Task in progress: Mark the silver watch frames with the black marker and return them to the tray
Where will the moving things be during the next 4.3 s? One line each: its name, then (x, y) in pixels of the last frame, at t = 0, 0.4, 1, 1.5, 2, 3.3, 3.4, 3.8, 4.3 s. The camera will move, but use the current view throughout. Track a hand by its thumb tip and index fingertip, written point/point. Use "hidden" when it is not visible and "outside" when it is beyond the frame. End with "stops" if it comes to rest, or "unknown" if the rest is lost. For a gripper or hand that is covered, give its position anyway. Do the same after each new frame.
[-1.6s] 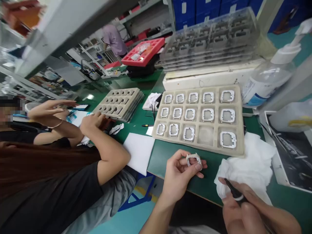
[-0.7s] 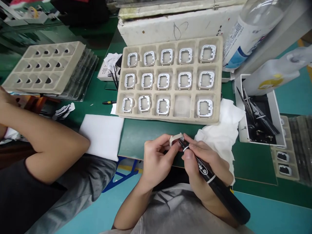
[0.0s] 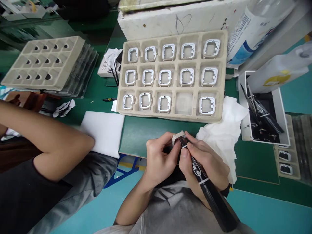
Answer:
black marker: (208, 187) (204, 187) (215, 186) (217, 186) (216, 185) (212, 191) (211, 191) (209, 189) (219, 190)
left hand: (184, 141)/(180, 148) (184, 142)/(179, 149) (182, 143)/(176, 151) (186, 144)/(181, 148) (184, 143)/(178, 151) (190, 147)/(179, 149) (190, 147)/(179, 150) (185, 145)/(177, 151) (192, 147)/(181, 146)

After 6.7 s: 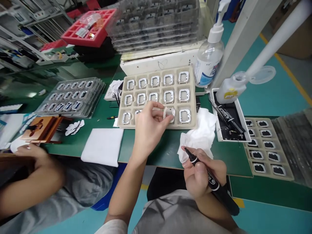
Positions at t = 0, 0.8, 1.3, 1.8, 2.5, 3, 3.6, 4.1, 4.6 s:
black marker: (213, 183) hidden hidden (192, 174) (191, 172) (190, 171) (187, 175) stops
silver watch frame: (185, 116) (188, 115) (167, 144) (163, 141) (170, 145) stops
left hand: (171, 117)/(163, 111) (189, 116)/(185, 111) (175, 141)/(170, 140) (175, 145)/(168, 146) (171, 147)/(171, 150) (170, 147)/(171, 151) (170, 148)/(170, 151) (169, 148)/(170, 152) (170, 148)/(169, 154)

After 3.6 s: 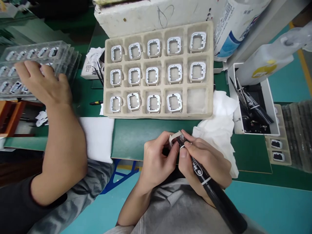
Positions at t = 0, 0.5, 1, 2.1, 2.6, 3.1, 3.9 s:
black marker: (211, 187) (213, 186) (213, 186) (218, 184) (218, 183) (218, 182) (223, 186)
left hand: (177, 142)/(178, 147) (176, 142)/(177, 147) (177, 142)/(176, 150) (187, 145)/(177, 149) (185, 144)/(178, 150) (183, 144)/(177, 151) (186, 146)/(176, 152)
right hand: (180, 146)/(178, 147) (183, 147)/(179, 148) (184, 147)/(182, 147) (187, 146)/(184, 148) (186, 145)/(183, 145) (185, 144)/(182, 145) (188, 147)/(187, 150)

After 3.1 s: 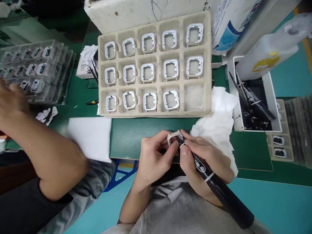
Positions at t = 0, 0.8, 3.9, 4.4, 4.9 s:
black marker: (215, 183) (221, 187) hidden (226, 189) (213, 183)
silver watch frame: (175, 138) (174, 139) (194, 99) stops
silver watch frame: (110, 75) (110, 75) (142, 130) (171, 135) (172, 137)
left hand: (181, 143)/(175, 150) (184, 145)/(174, 151) (157, 127)/(142, 115) (181, 134)/(173, 131) (179, 139)/(175, 143)
right hand: (182, 143)/(179, 144) (186, 146)/(184, 149) unknown

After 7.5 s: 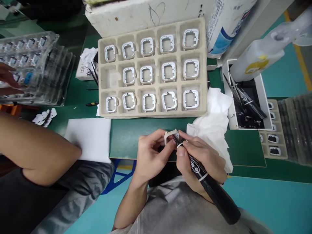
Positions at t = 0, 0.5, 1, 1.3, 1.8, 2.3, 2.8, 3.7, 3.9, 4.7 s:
black marker: (207, 180) (208, 179) (208, 181) (210, 181) (213, 180) (215, 181) (211, 176) (211, 177) (211, 177) (215, 179)
left hand: (180, 140)/(171, 147) (178, 142)/(172, 148) (177, 142)/(172, 147) (176, 143)/(172, 148) (177, 143)/(173, 147) (184, 145)/(174, 141) (178, 143)/(171, 147) (177, 144)/(171, 151) (178, 144)/(171, 150) (187, 141)/(176, 142)

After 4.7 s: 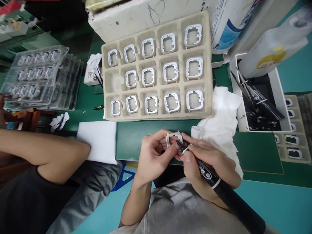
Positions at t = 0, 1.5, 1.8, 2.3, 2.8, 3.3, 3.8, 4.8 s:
black marker: (221, 189) (229, 198) (231, 204) (230, 200) (230, 197) (230, 201) (219, 193) (211, 194)
silver watch frame: (174, 140) (144, 123) (113, 77) (113, 79) (112, 81) stops
silver watch frame: (132, 79) (132, 79) (132, 79) (132, 79) (132, 79) (154, 137) (174, 139) (176, 140)
left hand: (190, 145)/(179, 145) (152, 121)/(136, 111) (112, 78)/(100, 76) (132, 78)/(128, 82) (133, 83)/(127, 82) (161, 135)/(157, 132) (184, 141)/(180, 138) (181, 143)/(181, 145)
right hand: (185, 147)/(182, 149) (193, 159)/(196, 160) (193, 157)/(198, 161) (192, 159)/(200, 159) (193, 157)/(196, 161) (196, 161)/(199, 164) (187, 153)/(184, 151) (183, 148)/(180, 149)

